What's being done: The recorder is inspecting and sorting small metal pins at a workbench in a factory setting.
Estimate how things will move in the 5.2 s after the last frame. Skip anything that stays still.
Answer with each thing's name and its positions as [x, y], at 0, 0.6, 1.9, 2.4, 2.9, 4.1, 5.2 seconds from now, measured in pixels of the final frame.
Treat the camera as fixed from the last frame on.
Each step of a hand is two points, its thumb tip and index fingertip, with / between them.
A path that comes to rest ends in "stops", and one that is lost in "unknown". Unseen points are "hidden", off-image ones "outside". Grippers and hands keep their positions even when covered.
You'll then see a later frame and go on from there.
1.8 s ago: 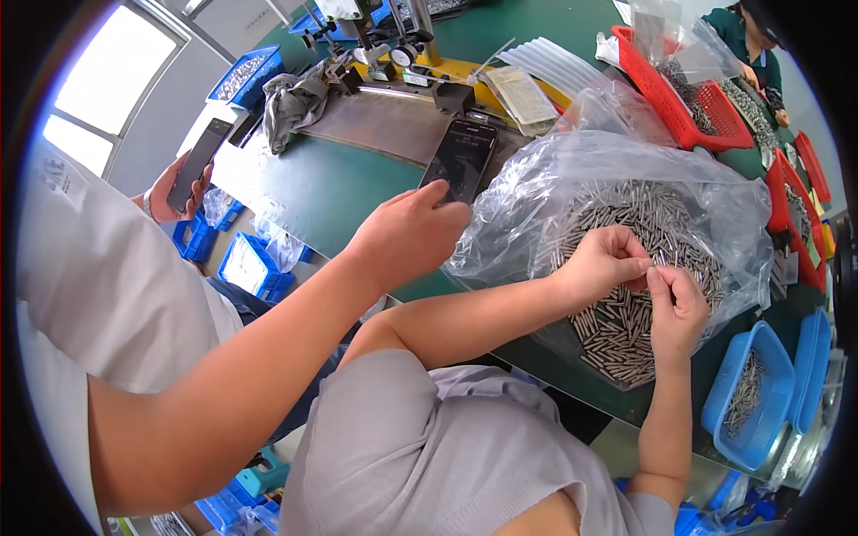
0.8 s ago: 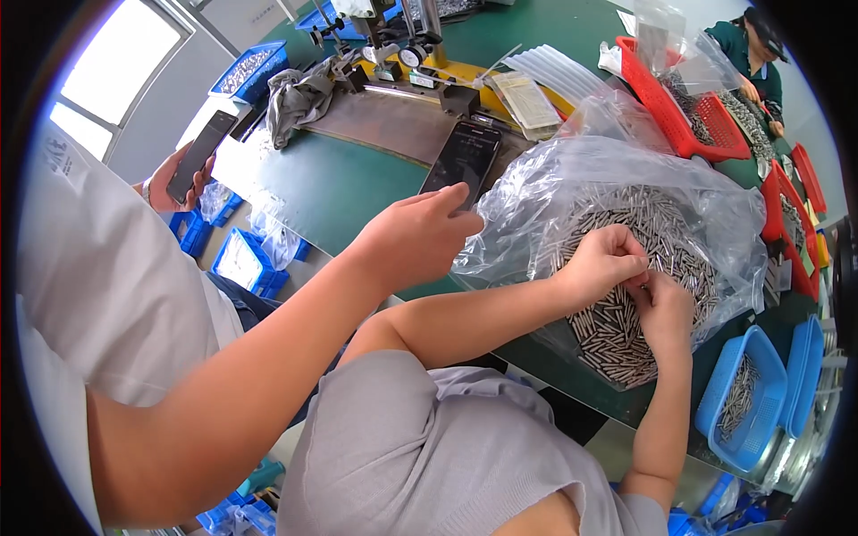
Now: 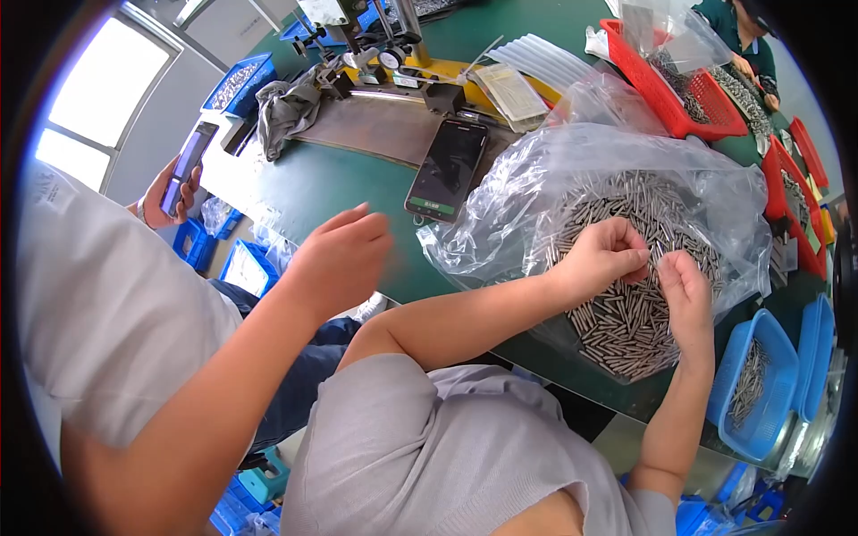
left hand: [646, 253]/[640, 252] [646, 263]/[642, 261] [640, 244]/[636, 244] [638, 237]/[633, 236] [636, 234]/[632, 234] [646, 261]/[640, 260] [651, 262]/[647, 262]
right hand: [662, 262]/[662, 274] [666, 261]/[670, 273] [625, 281]/[634, 275] [621, 273]/[627, 265] [635, 283]/[642, 276] [660, 266]/[666, 266] [666, 262]/[673, 270]

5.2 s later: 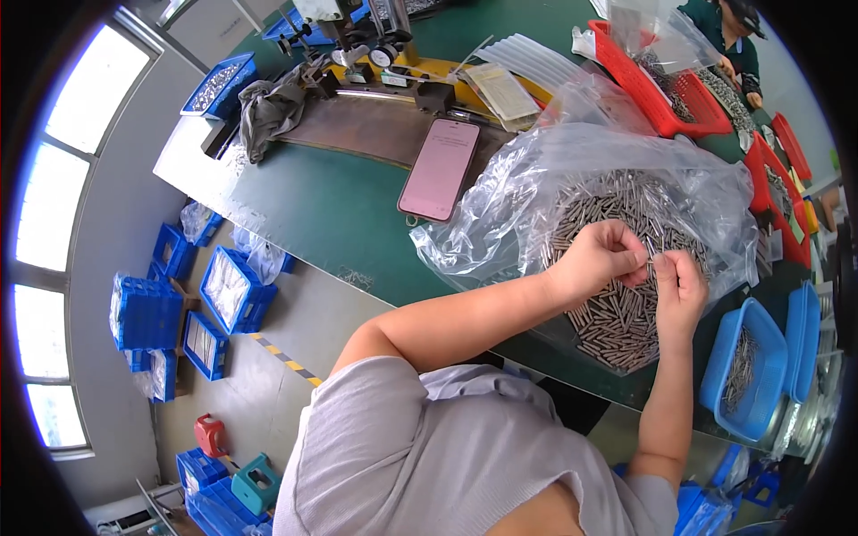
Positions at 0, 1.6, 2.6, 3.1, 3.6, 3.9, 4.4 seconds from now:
left hand: [645, 254]/[641, 254] [632, 245]/[627, 241] [625, 224]/[624, 220] [634, 243]/[632, 239] [637, 254]/[636, 251] [636, 254]/[635, 251] [635, 246]/[635, 246]
right hand: [659, 253]/[665, 261] [720, 254]/[719, 268] [613, 272]/[615, 253] [650, 250]/[651, 244] [658, 251]/[662, 250] [657, 252]/[663, 253] [651, 255]/[651, 250]

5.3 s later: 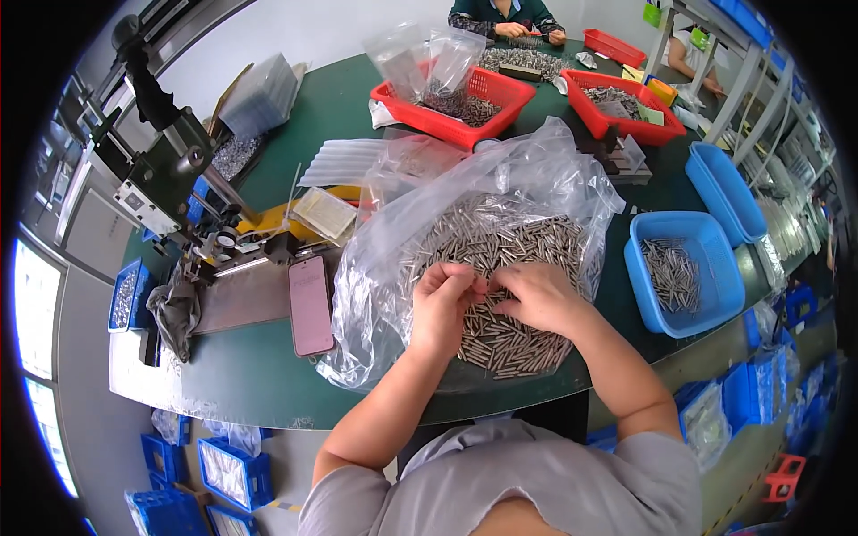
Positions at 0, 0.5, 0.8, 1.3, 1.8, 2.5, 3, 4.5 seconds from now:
small metal pin: hidden hidden [486, 280] [496, 273] [497, 273] [501, 268] hidden hidden
left hand: [464, 272]/[466, 271] [456, 270]/[459, 267] [459, 271]/[461, 268] [482, 278]/[486, 277] [485, 277]/[489, 277] [489, 270]/[486, 270] [477, 263]/[476, 263] [495, 270]/[493, 272]
right hand: [498, 304]/[504, 286] [482, 315]/[488, 297] [491, 286]/[499, 280] [503, 265]/[499, 263] [504, 265]/[502, 265] [514, 255]/[514, 258] [510, 273]/[513, 259] [518, 256]/[519, 259]

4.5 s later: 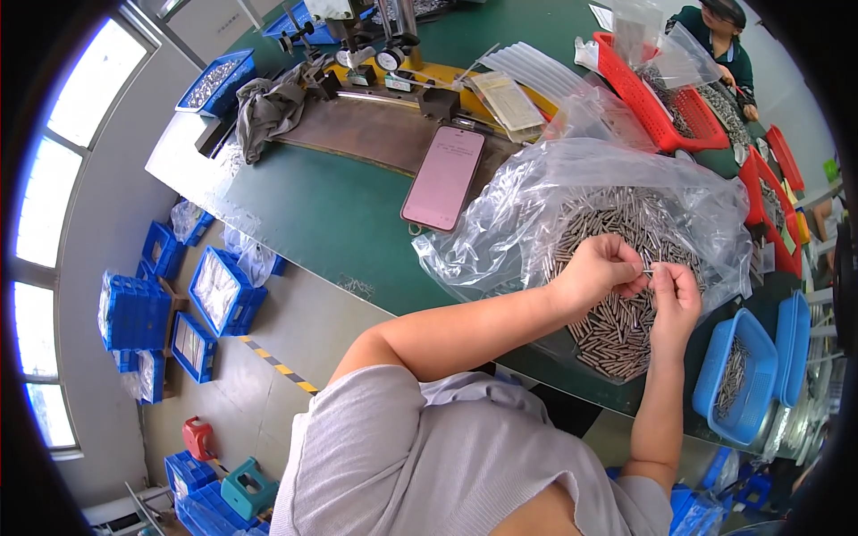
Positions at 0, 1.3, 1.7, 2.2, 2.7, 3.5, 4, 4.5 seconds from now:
left hand: [640, 266]/[636, 265] [634, 257]/[630, 257] [631, 249]/[627, 249] [630, 247]/[626, 247] [637, 263]/[633, 263] stops
right hand: [658, 268]/[656, 270] [683, 262]/[677, 271] [642, 269]/[644, 263] [639, 270]/[639, 268] [660, 260]/[653, 254] [663, 267]/[657, 264] [672, 269]/[668, 266] [760, 353]/[764, 353]

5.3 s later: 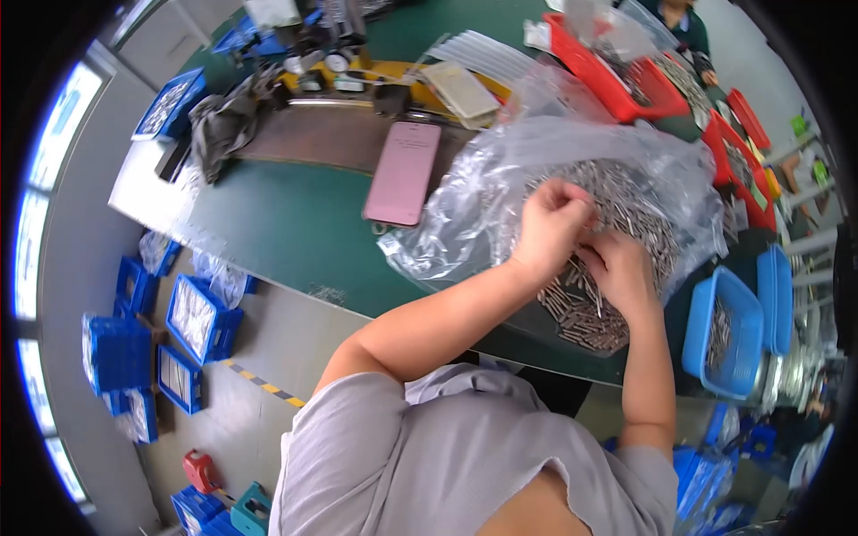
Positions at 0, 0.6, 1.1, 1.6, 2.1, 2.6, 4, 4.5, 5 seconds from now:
small metal pin: hidden [614, 234] [587, 222] hidden hidden hidden hidden hidden hidden
left hand: [586, 203]/[583, 201] [595, 230]/[599, 232] [574, 223]/[582, 222] [573, 212]/[574, 211] [572, 212]/[573, 211] [564, 213]/[565, 210] [591, 225]/[594, 227] [591, 224]/[594, 226] [573, 202]/[574, 202]
right hand: [587, 252]/[588, 239] [626, 232]/[621, 221] [602, 234]/[600, 230] [630, 212]/[622, 214] [565, 249]/[574, 245] [592, 234]/[593, 227] [622, 227]/[613, 221] [610, 233]/[608, 229] [613, 235]/[608, 231]

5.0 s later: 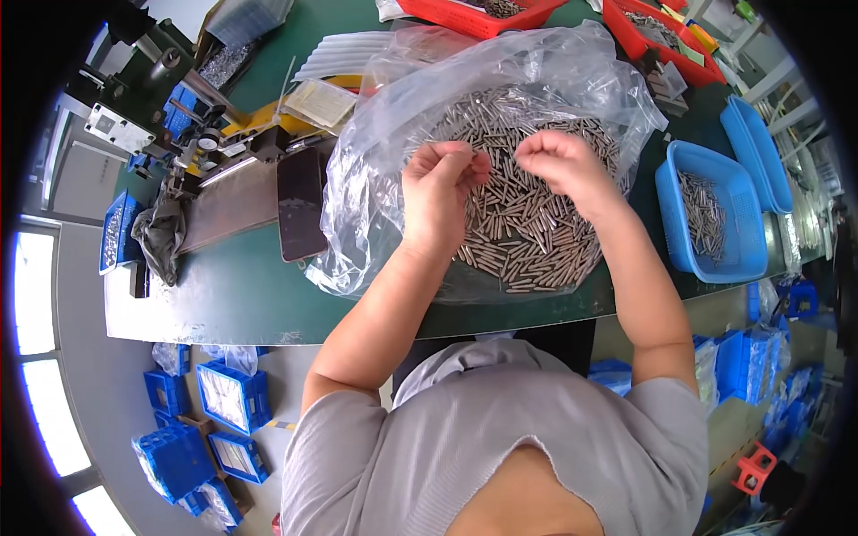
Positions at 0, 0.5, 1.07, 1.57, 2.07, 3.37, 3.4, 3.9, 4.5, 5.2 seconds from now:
left hand: [462, 149]/[463, 148] [473, 151]/[473, 149] [499, 164]/[500, 165] [491, 162]/[497, 159] [485, 169]/[491, 166] [459, 154]/[461, 153] [457, 155]/[459, 154] [472, 160]/[473, 158] [484, 167]/[492, 167] [489, 170]/[499, 173]
right hand: [528, 160]/[524, 158] [513, 172]/[516, 167] [527, 147]/[517, 145] [527, 146]/[517, 147] [521, 162]/[520, 158] [507, 208]/[512, 194] [504, 209]/[510, 197] [505, 169]/[514, 163] [511, 157]/[522, 156] [508, 170]/[517, 174]

